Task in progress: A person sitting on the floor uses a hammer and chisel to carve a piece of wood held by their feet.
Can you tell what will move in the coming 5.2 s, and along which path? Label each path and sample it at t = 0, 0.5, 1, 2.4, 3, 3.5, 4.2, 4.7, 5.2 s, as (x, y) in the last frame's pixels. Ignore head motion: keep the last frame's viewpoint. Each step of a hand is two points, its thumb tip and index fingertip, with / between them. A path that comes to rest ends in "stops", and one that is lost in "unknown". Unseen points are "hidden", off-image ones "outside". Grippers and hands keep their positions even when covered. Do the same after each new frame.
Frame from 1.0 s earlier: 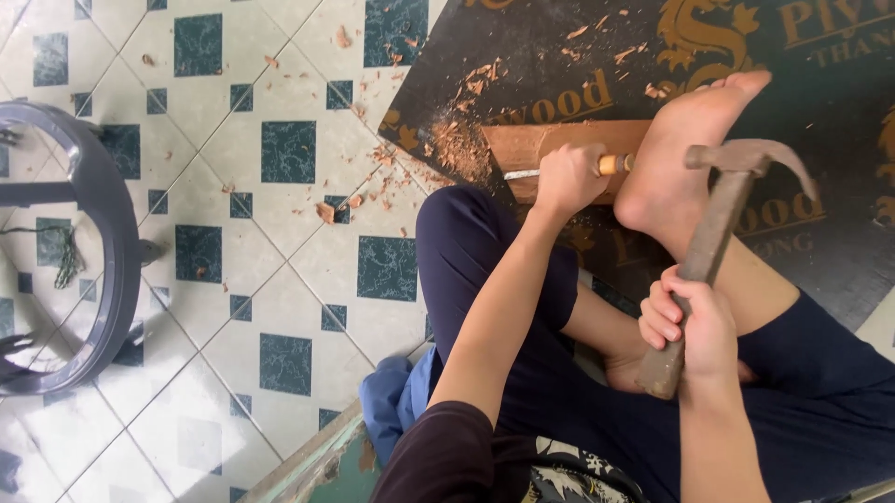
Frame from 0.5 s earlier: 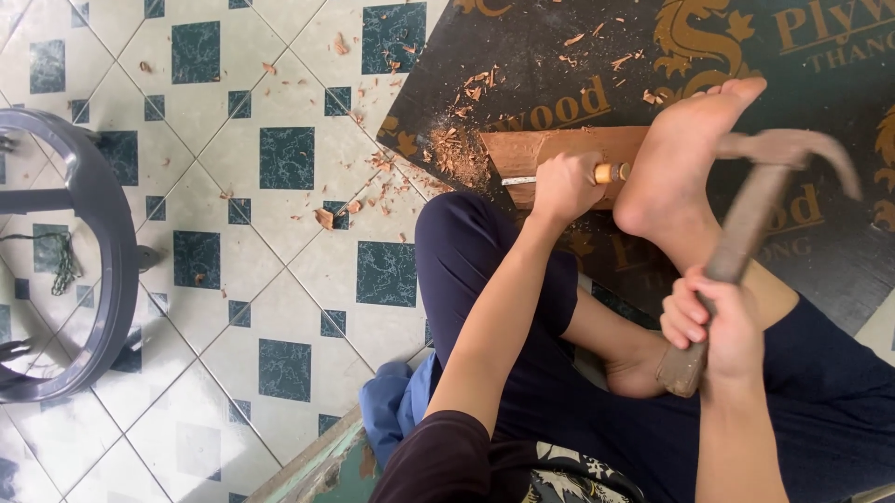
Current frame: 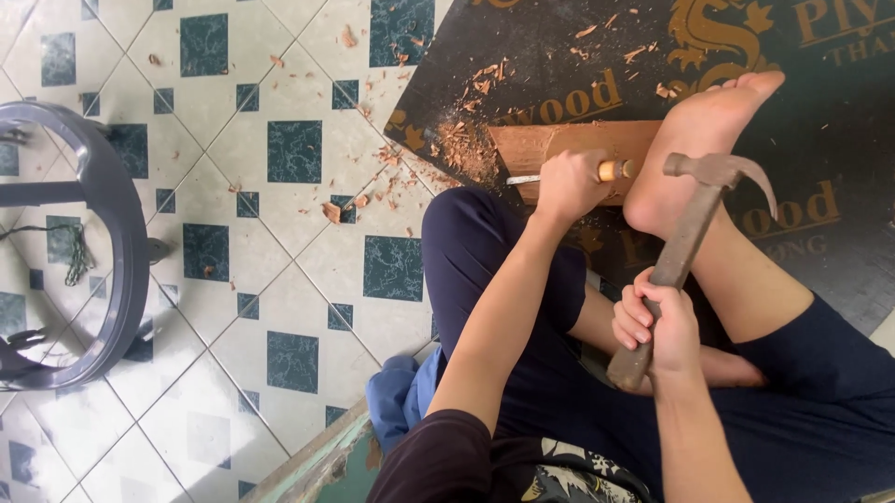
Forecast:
claw hammer with wooden handle: (680, 247) (706, 258) (686, 263) (719, 215) (668, 230) (672, 232) (659, 234) (687, 255) (743, 261)
wood chisel with yellow handle: (572, 173) (590, 179) (580, 174) (573, 160) (573, 166) (572, 170) (558, 172) (586, 174) (586, 178)
left hand: (605, 181)/(599, 177) (620, 181)/(607, 188) (625, 168)/(602, 180) (603, 151)/(594, 163) (609, 162)/(602, 162) (600, 164)/(595, 174) (593, 170)/(588, 172) (620, 178)/(612, 179) (611, 179)/(603, 185)
right hand: (638, 288)/(644, 299) (664, 301)/(669, 307) (660, 295)/(672, 304) (677, 246)/(695, 271) (647, 257)/(662, 277) (643, 265)/(659, 280) (634, 263)/(641, 276) (652, 285)/(661, 298) (686, 296)/(693, 306)

